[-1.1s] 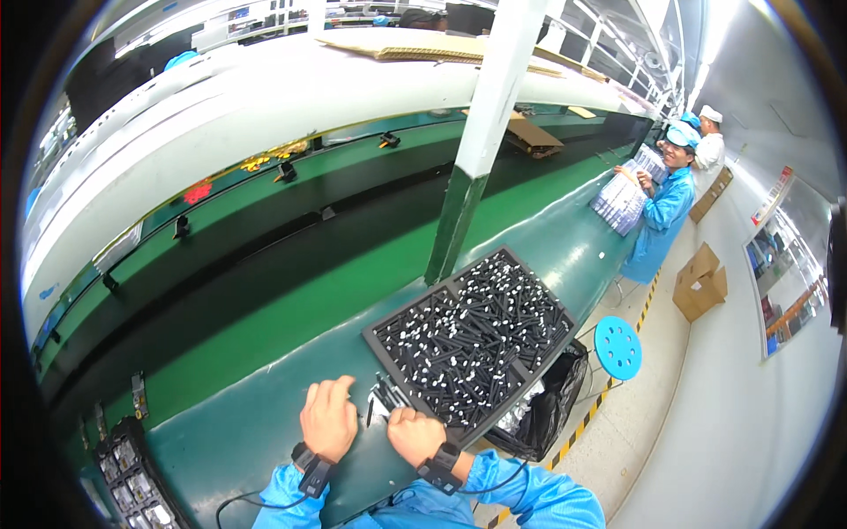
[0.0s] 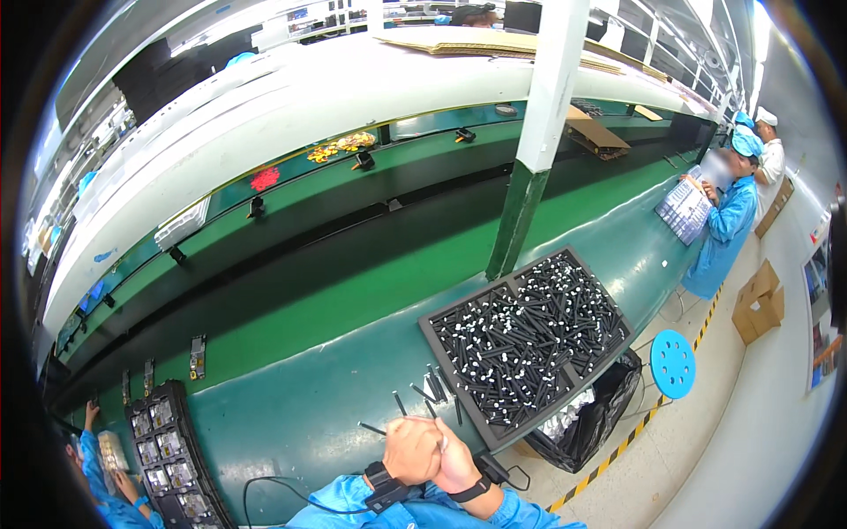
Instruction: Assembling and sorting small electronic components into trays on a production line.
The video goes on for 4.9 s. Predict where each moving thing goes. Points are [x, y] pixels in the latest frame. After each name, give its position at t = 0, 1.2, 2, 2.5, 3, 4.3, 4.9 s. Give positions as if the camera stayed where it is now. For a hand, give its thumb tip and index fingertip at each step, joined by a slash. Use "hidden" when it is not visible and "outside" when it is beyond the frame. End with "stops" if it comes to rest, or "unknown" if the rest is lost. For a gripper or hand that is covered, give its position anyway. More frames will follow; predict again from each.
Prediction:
white paper slip: hidden [422, 432] [602, 404] [540, 421] hidden hidden hidden
white backing paper piece: [431, 385] [431, 385] [431, 385] [431, 385] [431, 385] [530, 396] hidden
thin black strip with white tip: [400, 403] [400, 403] [400, 403] hidden hidden [320, 386] hidden
thin black strip with white tip: [430, 409] [430, 409] [430, 409] [430, 409] [430, 409] [430, 409] [407, 434]
left hand: [438, 444]/[440, 441] [412, 444]/[404, 393] [373, 450]/[376, 441] [414, 421]/[405, 413] [414, 439]/[414, 422] [325, 374]/[331, 387] [408, 452]/[401, 441]
right hand: [434, 422]/[413, 422] [486, 446]/[491, 436] [599, 405]/[608, 408] [543, 431]/[549, 429] [534, 424]/[543, 410] [535, 410]/[532, 413] [451, 427]/[462, 429]

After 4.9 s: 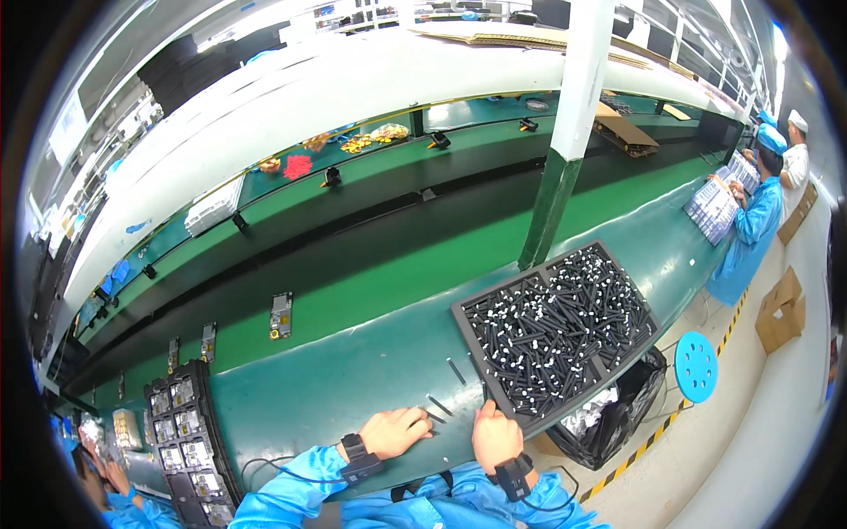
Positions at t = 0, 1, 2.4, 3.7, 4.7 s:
thin black strip with white tip: [434, 418] [435, 415] [421, 392] hidden hidden
left hand: [433, 438]/[427, 427] [445, 424]/[447, 403] [426, 410]/[413, 407] [546, 296]/[538, 281] [587, 458]/[580, 453]
right hand: [477, 414]/[488, 417] [473, 392]/[484, 384] [523, 374]/[533, 372] outside [725, 483]/[724, 488]

